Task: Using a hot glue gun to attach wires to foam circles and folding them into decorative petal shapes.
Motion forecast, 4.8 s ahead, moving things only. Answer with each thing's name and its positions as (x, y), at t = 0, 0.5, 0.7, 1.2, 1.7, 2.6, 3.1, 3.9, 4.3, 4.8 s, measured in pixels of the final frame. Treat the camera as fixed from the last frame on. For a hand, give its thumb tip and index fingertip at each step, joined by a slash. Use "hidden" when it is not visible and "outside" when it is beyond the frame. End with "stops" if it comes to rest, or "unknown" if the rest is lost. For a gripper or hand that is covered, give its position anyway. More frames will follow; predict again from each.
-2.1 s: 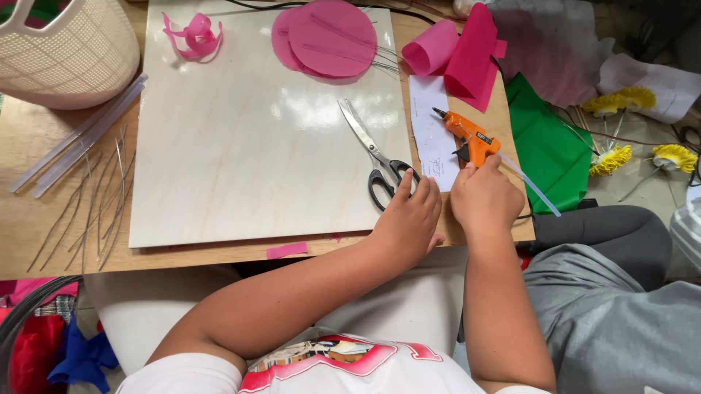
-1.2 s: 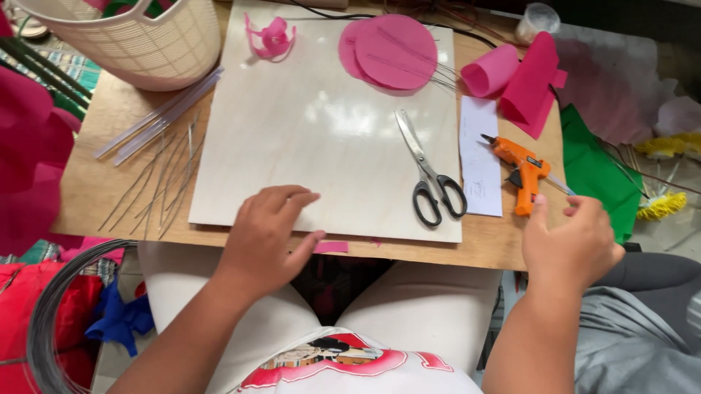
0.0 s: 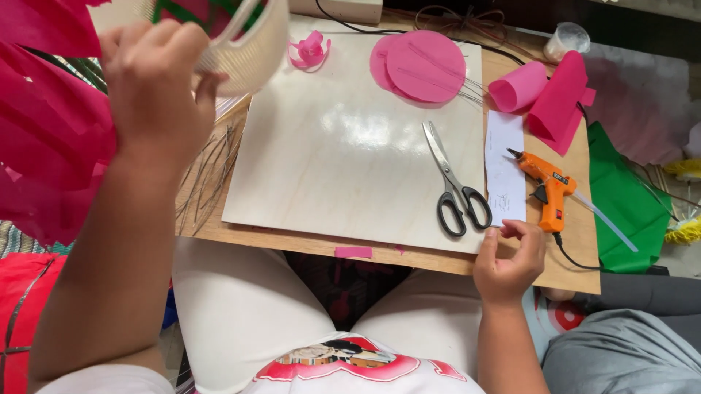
cream plastic basket: (225, 38) (345, 136) (379, 184) (366, 191) (368, 188) (339, 206) (278, 238) (230, 169) (200, 93) (212, 65)
pink foam circle: hidden (344, 213) (344, 213) (344, 213) (350, 222) (352, 217) (348, 207) (509, 88) (411, 207) (399, 206)
left hand: (220, 82)/(192, 63) (307, 211)/(312, 236) (316, 241)/(328, 270) (325, 246)/(329, 276) (339, 252)/(337, 280) (316, 259)/(324, 280) (282, 269)/(289, 292) (282, 185)/(274, 168) (216, 70)/(219, 31) (204, 51)/(193, 48)
right hand: (497, 230)/(506, 226) (520, 232)/(527, 231) (562, 188)/(569, 191) (386, 165)/(377, 160) (360, 193)/(329, 191) (429, 176)/(367, 172) (421, 145)/(376, 136) (539, 120)/(544, 110) (446, 220)/(448, 203) (428, 223)/(432, 203)

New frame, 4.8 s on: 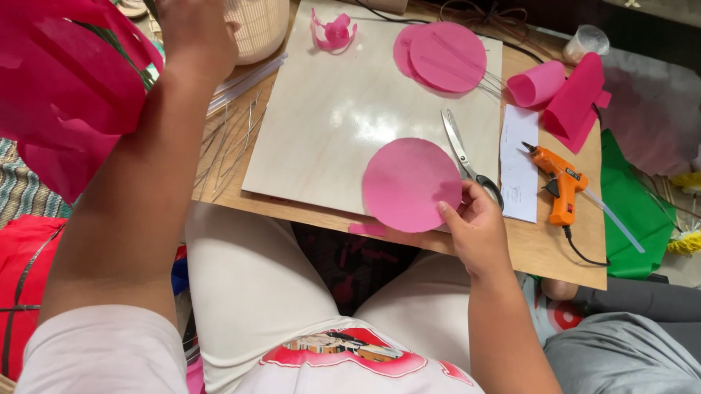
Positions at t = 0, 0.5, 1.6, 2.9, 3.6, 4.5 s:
cream plastic basket: (250, 24) (234, 43) stops
pink foam circle: (412, 185) (395, 175) (392, 172) (377, 164) stops
thin metal wire: hidden hidden hidden (248, 116) (367, 155) (362, 190)
right hand: (439, 202)/(444, 184) (416, 199)/(440, 156) (391, 205)/(400, 182) (381, 204)/(390, 178) (363, 169)/(368, 150) (364, 167)/(363, 147)

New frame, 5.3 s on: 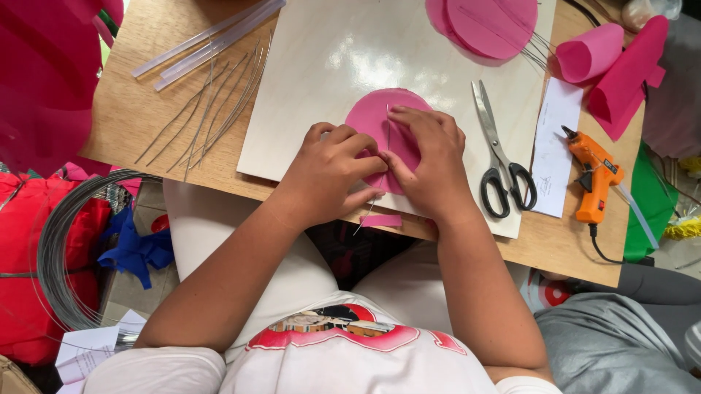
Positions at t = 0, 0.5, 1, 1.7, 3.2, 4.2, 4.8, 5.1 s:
orange hot glue gun: (597, 166) (597, 166) (597, 166) (597, 166) (700, 140) (447, 109) stops
left hand: (379, 190)/(378, 169) (381, 192)/(381, 161) (381, 195)/(382, 144) stops
right hand: (383, 152)/(388, 118) (387, 158)/(385, 124) (384, 156)/(384, 125) (512, 156)/(537, 125) (639, 182)/(662, 153) (450, 117)/(449, 142) (446, 121)/(450, 148) (448, 122)/(454, 151)

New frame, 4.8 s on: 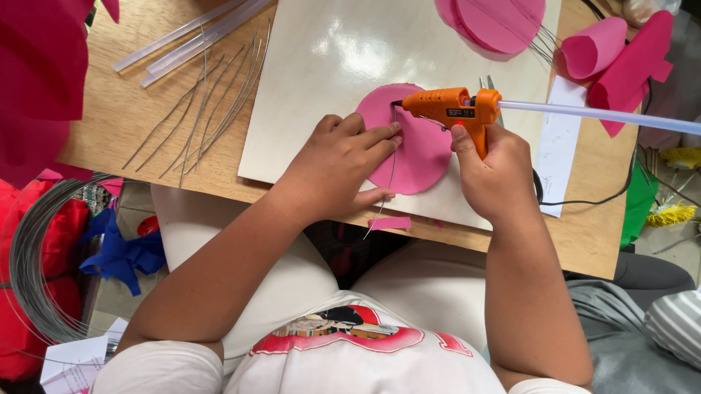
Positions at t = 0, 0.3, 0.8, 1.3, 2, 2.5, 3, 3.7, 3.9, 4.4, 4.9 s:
orange hot glue gun: (457, 111) (458, 109) (458, 110) (457, 109) (462, 111) (467, 110) (460, 111) (456, 112) (450, 111) (577, 94) (608, 162)
right hand: (460, 120)/(461, 147) (462, 121)/(465, 150) (460, 118)/(462, 144) (463, 125)/(465, 146) (463, 122)/(456, 141) (466, 127)/(458, 147) (465, 132)/(463, 146) (461, 132)/(463, 142) (449, 125)/(465, 150) (573, 113)/(577, 104) (626, 174)/(619, 208)

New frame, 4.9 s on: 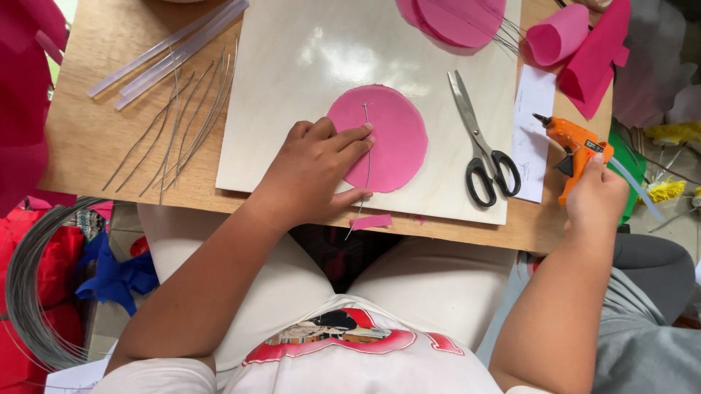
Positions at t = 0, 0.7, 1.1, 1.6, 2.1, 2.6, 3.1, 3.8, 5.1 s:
curled pink strip: hidden outside outside outside outside (441, 229) (375, 152) (375, 126) (384, 126)
right hand: (603, 155)/(598, 189) (602, 102)/(602, 116) outside outside outside (473, 196)/(479, 193) (384, 115)/(386, 108) (375, 111)/(375, 106) (367, 100)/(387, 107)

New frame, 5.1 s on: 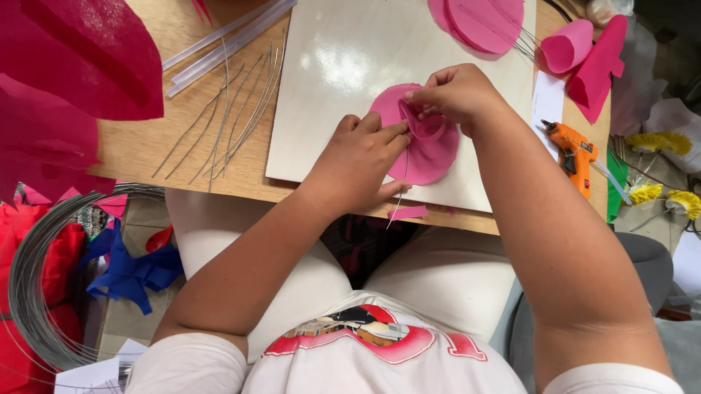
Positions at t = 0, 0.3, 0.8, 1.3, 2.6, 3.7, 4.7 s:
left hand: (407, 186)/(405, 138) (408, 185)/(400, 146) (409, 187)/(399, 147) (409, 186)/(403, 145) (407, 188)/(399, 153) (407, 187)/(408, 139) (406, 188)/(406, 144)
right hand: (404, 97)/(426, 104) (403, 104)/(419, 111) (404, 103)/(425, 110) (403, 105)/(426, 111) (444, 95)/(427, 96) (397, 105)/(428, 97) (471, 82)/(460, 80)

